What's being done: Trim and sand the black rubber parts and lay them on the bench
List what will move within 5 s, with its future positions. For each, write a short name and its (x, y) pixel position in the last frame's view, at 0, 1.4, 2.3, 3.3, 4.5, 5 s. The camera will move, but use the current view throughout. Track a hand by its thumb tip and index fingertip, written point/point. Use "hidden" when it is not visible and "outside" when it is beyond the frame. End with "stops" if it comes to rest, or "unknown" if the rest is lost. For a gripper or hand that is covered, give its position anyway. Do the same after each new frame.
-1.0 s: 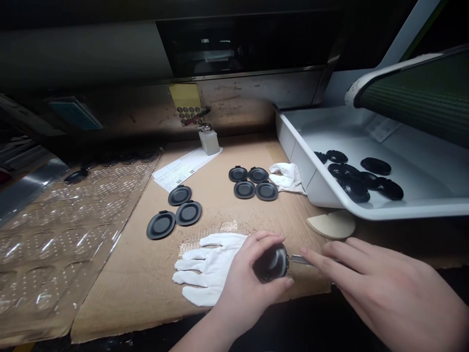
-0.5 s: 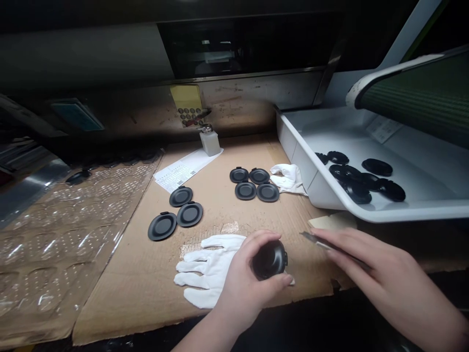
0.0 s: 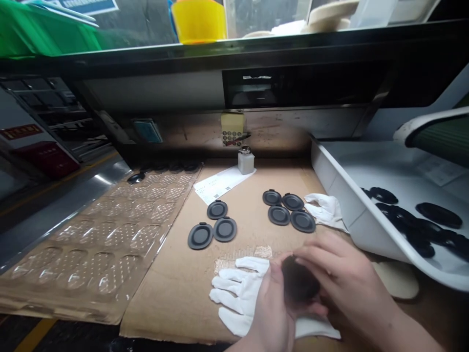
cream sanding pad: (397, 280) (397, 280) (397, 280) (366, 298) (301, 280) (310, 270)
black round rubber part: (300, 281) (234, 212) stops
black round rubber part: hidden (392, 188) (306, 280) (294, 279) stops
left hand: (274, 259)/(303, 259) (306, 268)/(296, 266) (279, 252)/(299, 251) (277, 260)/(296, 257) (273, 256)/(296, 256) (272, 255)/(293, 254)
right hand: (307, 253)/(297, 256) (396, 202)/(386, 186) (333, 295)/(325, 256) (359, 310)/(344, 273) (318, 286)/(301, 276) (322, 283)/(304, 271)

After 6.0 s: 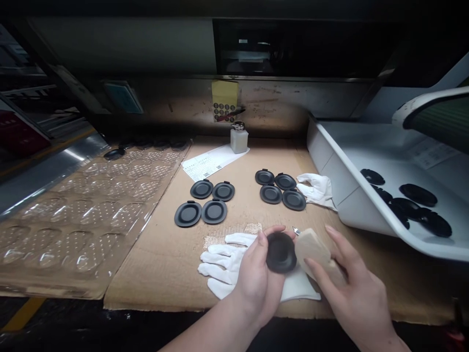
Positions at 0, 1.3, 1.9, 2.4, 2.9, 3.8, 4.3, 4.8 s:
utility knife: (298, 233) (298, 233) (298, 233) (298, 233) (298, 233) (298, 233) (328, 248) (291, 254)
cream sanding pad: (315, 254) (276, 254) (270, 232) (274, 226) (271, 250) (359, 238) (376, 255) (376, 255)
black round rubber part: (281, 252) (271, 258) (271, 262) (275, 260) (277, 259) (281, 257) (281, 251) (275, 248)
left hand: (261, 231)/(280, 229) (253, 231)/(288, 236) (254, 231)/(285, 231) (256, 231)/(288, 235) (251, 230)/(287, 238) (256, 230)/(289, 233) (257, 230)/(278, 224) (256, 230)/(268, 223)
right hand: (309, 263)/(319, 236) (279, 267)/(274, 241) (270, 246)/(270, 219) (278, 242)/(273, 217) (273, 260)/(271, 234) (334, 261)/(330, 242) (337, 257)/(326, 241) (294, 268)/(287, 242)

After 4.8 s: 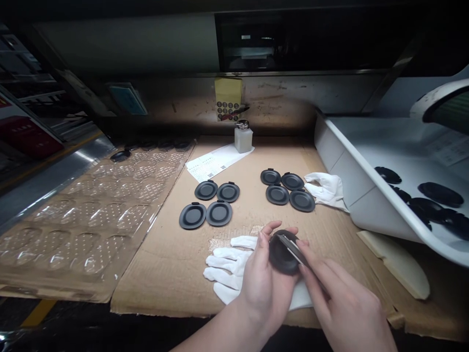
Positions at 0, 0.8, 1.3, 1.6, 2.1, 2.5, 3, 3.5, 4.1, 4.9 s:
utility knife: (302, 259) (299, 259) (300, 262) (319, 267) (398, 269) (398, 269) (398, 269) (398, 269) (335, 246) (318, 261)
black round rubber part: (284, 251) (286, 253) (288, 254) (288, 255) (296, 265) (290, 161) (287, 165) stops
black round rubber part: hidden hidden hidden hidden hidden hidden hidden outside (295, 259) (281, 252)
left hand: (263, 232)/(276, 225) (266, 232)/(284, 227) (267, 232)/(285, 227) (267, 231)/(286, 226) (275, 236)/(300, 237) (280, 236)/(294, 239) (300, 243)/(303, 241) (291, 239)/(302, 241) (264, 231)/(289, 236) (261, 233)/(272, 231)
right hand: (305, 274)/(297, 246) (307, 278)/(298, 249) (309, 280)/(297, 252) (321, 275)/(309, 248) (292, 234)/(286, 239) (293, 149)/(298, 153) outside outside (345, 253)/(343, 246) (318, 271)/(312, 249)

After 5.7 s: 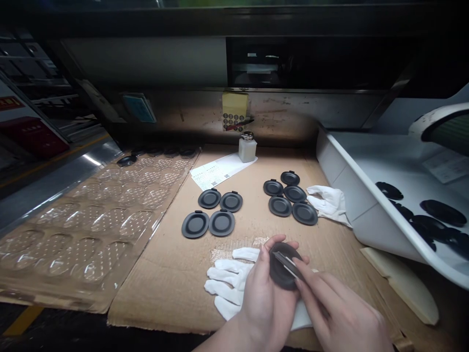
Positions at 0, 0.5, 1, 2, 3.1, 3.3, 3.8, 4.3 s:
utility knife: (295, 270) (304, 274) (380, 293) stops
cream sanding pad: (402, 284) (402, 284) (371, 286) (306, 292) (298, 280) (302, 275) (305, 262) (345, 269)
black round rubber part: (285, 265) (286, 267) (293, 270) (295, 270) (294, 268) (290, 271) (294, 277) (297, 276)
left hand: (264, 245)/(279, 239) (266, 245)/(281, 240) (279, 249)/(290, 238) (278, 249)/(300, 251) (274, 248)/(295, 250) (275, 250)/(296, 251) (274, 248)/(300, 250) (264, 245)/(301, 251)
right hand: (304, 290)/(295, 264) (317, 291)/(307, 265) unknown

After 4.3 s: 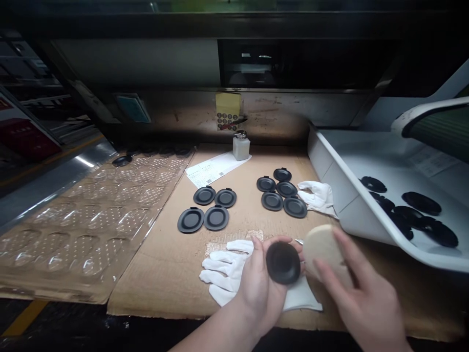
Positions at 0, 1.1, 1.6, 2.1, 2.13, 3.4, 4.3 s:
cream sanding pad: (326, 254) (268, 246) (273, 257) (343, 274) (348, 277) (357, 258) (342, 234)
left hand: (253, 236)/(287, 240) (254, 237)/(289, 241) (253, 235)/(285, 243) (248, 236)/(284, 238) (248, 236)/(284, 238) (264, 237)/(286, 238) (268, 240)/(291, 236)
right hand: (312, 266)/(320, 235) (277, 264)/(271, 237) (274, 268)/(271, 239) (359, 290)/(352, 267) (359, 293)/(350, 270) (341, 261)/(330, 245) (301, 251)/(292, 242)

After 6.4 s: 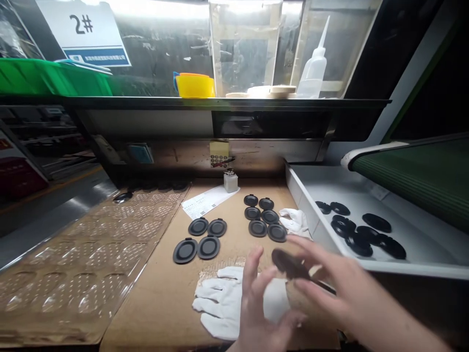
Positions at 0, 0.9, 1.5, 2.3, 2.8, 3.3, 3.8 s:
cream sanding pad: (302, 298) (294, 296) (271, 291) (271, 283) (309, 288) (296, 295) (298, 297)
black round rubber part: (290, 264) (260, 281) (255, 277) (257, 280) (260, 281) (264, 280) (266, 281)
left hand: (296, 308)/(272, 271) (246, 263)/(261, 257) (238, 260)/(261, 261) (240, 263)/(262, 260) (238, 261)/(263, 258) (250, 263)/(267, 263) (251, 263)/(270, 265)
right hand: (296, 281)/(286, 239) (291, 299)/(285, 285) (271, 289)/(264, 275) (267, 284)/(262, 268) (297, 293)/(294, 276) (292, 296)/(279, 281) (289, 291)/(278, 275)

